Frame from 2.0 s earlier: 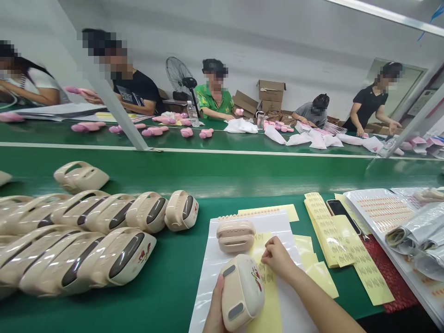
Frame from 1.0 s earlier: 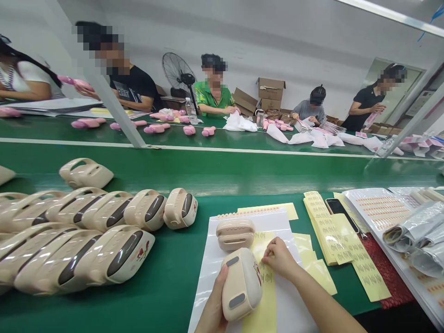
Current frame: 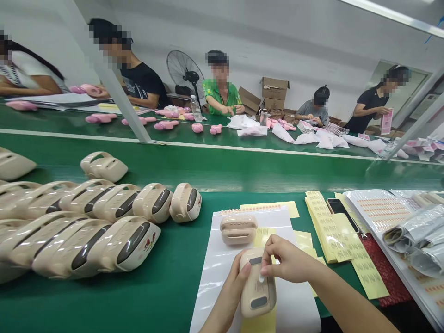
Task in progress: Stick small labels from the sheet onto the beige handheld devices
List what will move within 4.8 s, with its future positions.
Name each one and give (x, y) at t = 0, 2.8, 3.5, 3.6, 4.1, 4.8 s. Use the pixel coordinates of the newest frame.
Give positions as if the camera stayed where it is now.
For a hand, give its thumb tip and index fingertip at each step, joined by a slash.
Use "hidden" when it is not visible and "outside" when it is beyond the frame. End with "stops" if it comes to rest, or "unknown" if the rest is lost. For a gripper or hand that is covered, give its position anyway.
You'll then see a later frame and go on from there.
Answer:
beige handheld device: (257, 283) (231, 275) (233, 279) (233, 278) (234, 279) (237, 278)
left hand: (248, 258)/(252, 251) (206, 283)/(229, 263) (205, 285)/(226, 265) (206, 284)/(227, 264) (211, 281)/(232, 263) (243, 309)/(228, 256)
right hand: (259, 276)/(263, 274) (266, 241)/(268, 253) (250, 273)/(254, 282) (252, 271)/(254, 282) (252, 264)/(260, 244) (253, 260)/(253, 243)

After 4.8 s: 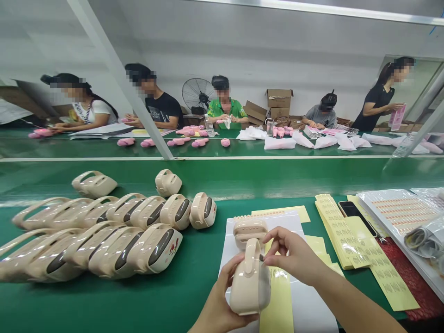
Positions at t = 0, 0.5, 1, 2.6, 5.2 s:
beige handheld device: (250, 280) (253, 284) (253, 285) (235, 285) (292, 179)
left hand: (257, 312)/(241, 259) (254, 314)/(254, 263) (252, 313)/(251, 262) (217, 277)/(240, 266) unknown
right hand: (263, 262)/(262, 245) (263, 277)/(257, 263) (266, 268)/(256, 279) (259, 281)/(252, 282) (278, 203)/(278, 203)

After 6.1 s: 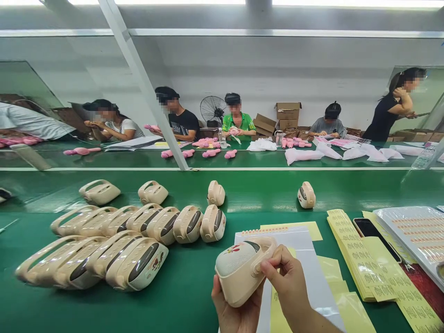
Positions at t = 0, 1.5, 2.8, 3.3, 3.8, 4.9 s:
beige handheld device: (243, 270) (259, 287) (261, 294) hidden hidden (293, 281)
left hand: (219, 275)/(231, 253) (258, 325)/(243, 254) (265, 331)/(257, 267) unknown
right hand: (260, 262)/(265, 273) (273, 256)/(277, 240) (281, 291)/(265, 277) (259, 271)/(255, 254) (308, 277)/(300, 276) (307, 250)/(300, 257)

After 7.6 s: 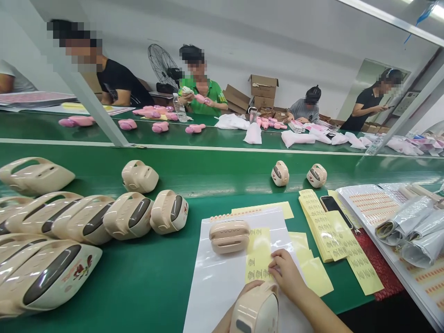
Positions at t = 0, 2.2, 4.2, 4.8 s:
right hand: (272, 270)/(267, 273) (264, 249)/(256, 237) (246, 253)/(249, 256) (243, 285)/(254, 283)

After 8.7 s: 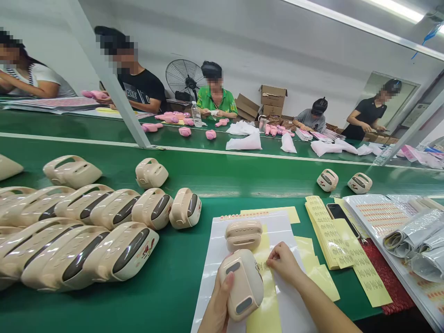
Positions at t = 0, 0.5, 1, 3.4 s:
beige handheld device: (241, 283) (254, 282) (257, 283) (203, 161)
left hand: (228, 265)/(230, 254) (240, 262)/(241, 250) (245, 261)/(244, 250) (205, 179)/(211, 187)
right hand: (269, 263)/(270, 263) (264, 276)/(270, 275) (256, 275)/(260, 275) (268, 231)/(277, 211)

